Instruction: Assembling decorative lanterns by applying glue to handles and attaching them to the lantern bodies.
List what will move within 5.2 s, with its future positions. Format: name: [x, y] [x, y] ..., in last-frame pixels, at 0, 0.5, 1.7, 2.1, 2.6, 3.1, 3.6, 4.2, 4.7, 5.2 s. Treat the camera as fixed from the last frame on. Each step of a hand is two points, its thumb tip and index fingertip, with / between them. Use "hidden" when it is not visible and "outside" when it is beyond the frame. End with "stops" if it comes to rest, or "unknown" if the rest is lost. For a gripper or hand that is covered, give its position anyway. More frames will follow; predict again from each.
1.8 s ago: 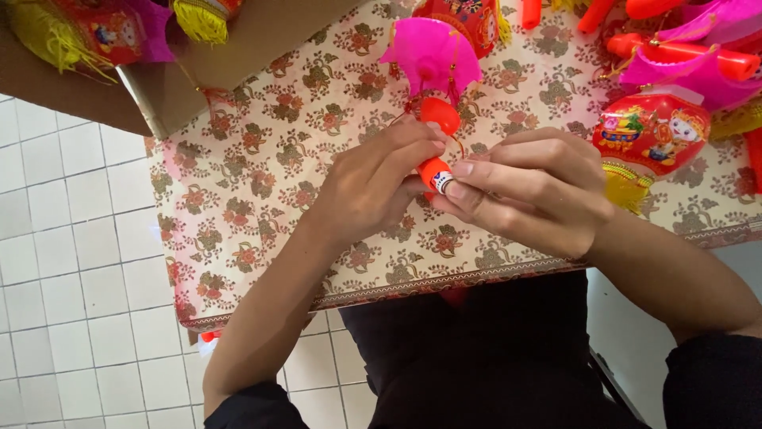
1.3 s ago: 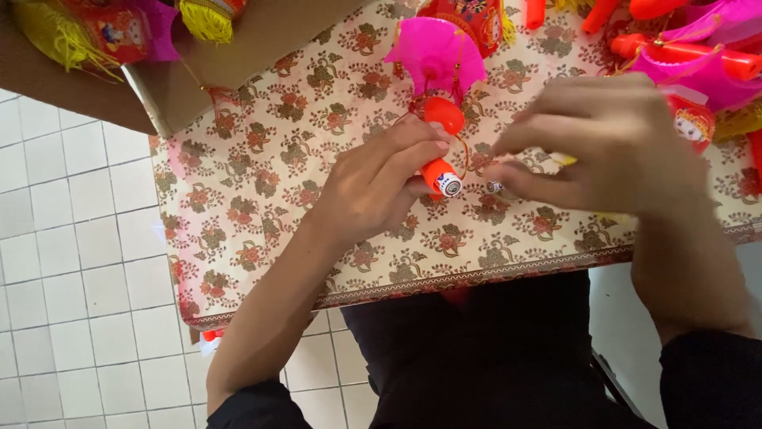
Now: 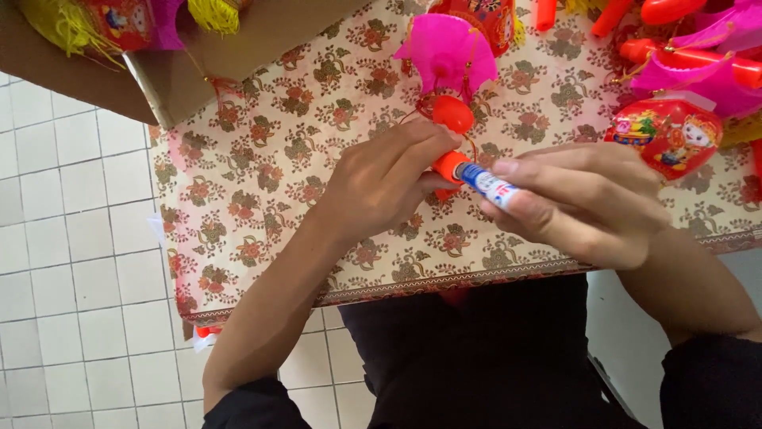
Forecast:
orange tube lantern handle: [445, 163] [433, 150] [427, 149] [427, 147] [429, 140] [424, 144] [435, 145] [429, 136] [420, 133] [428, 133]
small orange handle cap: [445, 193] [445, 193] [457, 143] [460, 139] [465, 133] [464, 138] [461, 140] [472, 129] stops
left hand: [464, 173]/[452, 145] [446, 153]/[440, 132] [436, 154]/[436, 134] [444, 150]/[438, 129] [452, 149]/[431, 123] [443, 156]/[438, 130] [434, 157]/[440, 130] [446, 148]/[436, 120] [441, 140]/[424, 112] [442, 147]/[430, 117]
right hand: [482, 199]/[510, 199] [467, 183]/[456, 156] [451, 131]/[458, 135] [453, 127]/[457, 127] [459, 134]/[469, 122] [452, 133]/[473, 130] [455, 130]/[471, 139] [464, 125]/[475, 119] [466, 120]/[478, 117] [463, 120]/[475, 112]

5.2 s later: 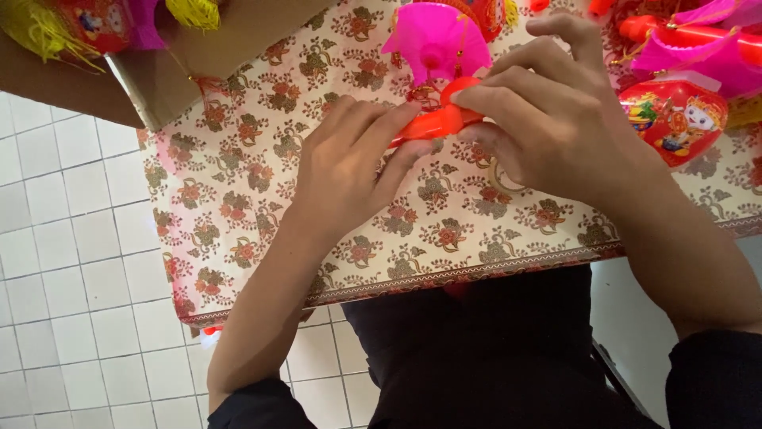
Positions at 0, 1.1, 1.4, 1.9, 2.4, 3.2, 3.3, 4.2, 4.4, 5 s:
orange tube lantern handle: [414, 127] [412, 134] [415, 124] [414, 138] [413, 145] [387, 134] [345, 106] [320, 81] [345, 90] [337, 100]
red lantern with pink canopy: [449, 26] [449, 26] [449, 26] [449, 26] [449, 26] [465, 57] [471, 104] [480, 50] [490, 62] [467, 74]
small orange handle cap: [462, 117] [463, 122] [465, 110] [461, 116] [461, 122] [442, 129] [373, 93] [299, 18] [339, 27] [329, 36]
left hand: [429, 142]/[416, 110] [450, 143]/[412, 111] [418, 137]/[400, 138] [438, 155]/[418, 116] [445, 155]/[412, 128] [366, 111]/[380, 113] [345, 108]/[354, 91] [318, 93]/[327, 43] [345, 109]/[366, 72] [324, 105]/[369, 92]
right hand: [451, 112]/[463, 104] [456, 126]/[470, 113] [452, 120]/[465, 94] [451, 107]/[462, 103] [458, 121]/[466, 111] [530, 127]/[492, 104] [543, 96]/[510, 65] [463, 115]/[565, 9] [466, 141]/[587, 33] [458, 146]/[556, 43]

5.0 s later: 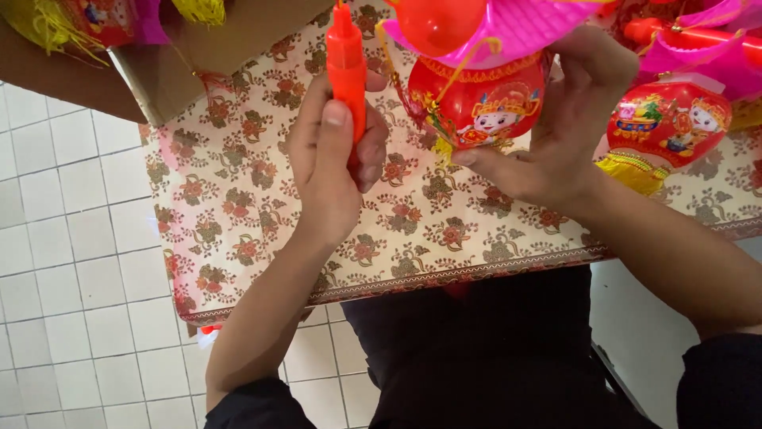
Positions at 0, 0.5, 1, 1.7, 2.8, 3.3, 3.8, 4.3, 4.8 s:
orange tube lantern handle: [349, 95] [357, 110] [374, 96] [390, 123] [406, 135] [421, 142] [418, 145] [427, 134] [423, 138]
red lantern with pink canopy: [479, 72] [469, 74] [476, 48] [502, 48] [525, 31] stops
small orange handle cap: [343, 31] [354, 40] [395, 64] [416, 107] [442, 125] [449, 138] [451, 135] [460, 130] [456, 131]
left hand: [337, 100]/[380, 88] [346, 121]/[388, 80] [381, 102]/[373, 87] [404, 132]/[386, 119] [437, 133]/[409, 121] [431, 153]/[419, 133] [430, 139]/[417, 128] [441, 147]/[427, 119] [450, 144]/[426, 121]
right hand: [467, 144]/[569, 41] [458, 143]/[554, 41] [479, 104]/[501, 10] [471, 87]/[481, 32] [418, 132]/[452, 113] [434, 145]/[459, 128] [433, 157]/[456, 115] [431, 127]/[451, 113] [429, 135]/[450, 111]

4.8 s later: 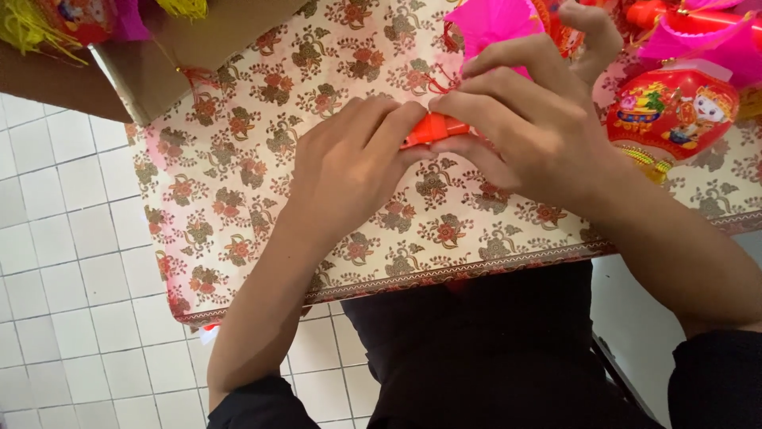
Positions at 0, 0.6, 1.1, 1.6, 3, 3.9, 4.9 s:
orange tube lantern handle: [414, 135] [400, 148] [416, 139] [398, 207] [387, 138] [392, 119] [375, 126]
red lantern with pink canopy: [519, 19] [519, 19] [519, 19] [501, 48] [510, 36] stops
small orange handle cap: [449, 126] [445, 139] [442, 140] [414, 195] hidden [489, 188] [489, 188]
blue and white battery: hidden hidden hidden hidden [414, 142] [508, 141] hidden
left hand: [443, 141]/[417, 117] [430, 156]/[424, 132] [424, 148]/[432, 140] [414, 201]/[404, 213] [425, 162]/[414, 124] [405, 121]/[424, 92] [431, 104]/[438, 106]
right hand: [420, 132]/[442, 106] [426, 133]/[438, 122] [427, 123]/[428, 126] [432, 181]/[415, 196] [424, 150]/[440, 139] [516, 121]/[522, 118] [464, 131]/[431, 98]

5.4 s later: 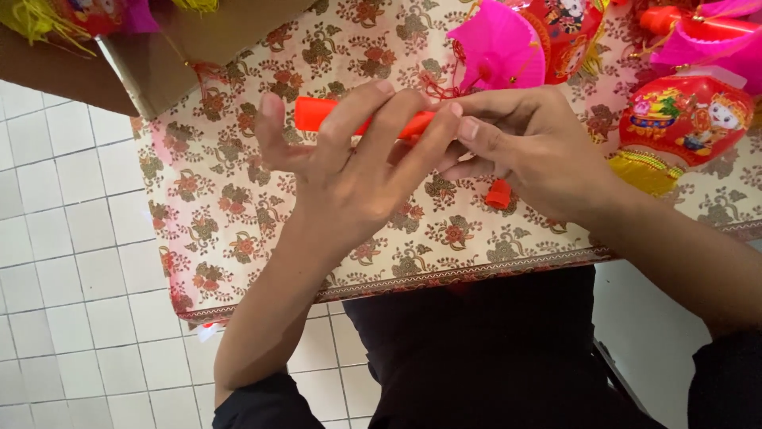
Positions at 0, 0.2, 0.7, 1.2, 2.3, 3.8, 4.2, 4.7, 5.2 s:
orange tube lantern handle: [367, 118] [355, 118] [444, 158] [489, 192] [434, 141] [414, 130] [428, 129] [418, 142] [419, 132]
small orange handle cap: [499, 193] [499, 193] [499, 193] [499, 193] [473, 139] [486, 126] [485, 119] [487, 125] [484, 118]
left hand: [435, 92]/[444, 108] [404, 92]/[412, 84] [475, 172]/[453, 142] [497, 202]/[480, 181] [424, 146]/[450, 117] [439, 145]/[399, 118] [420, 141]/[393, 150] [417, 147]/[398, 132] [440, 147]/[410, 120]
right hand: [457, 129]/[428, 114] [487, 108]/[474, 94] [512, 152]/[556, 157] [512, 172]/[540, 160] [454, 135]/[459, 109] [473, 147]/[494, 113] [473, 137]/[489, 103] [480, 146]/[496, 113] [471, 128]/[491, 101]

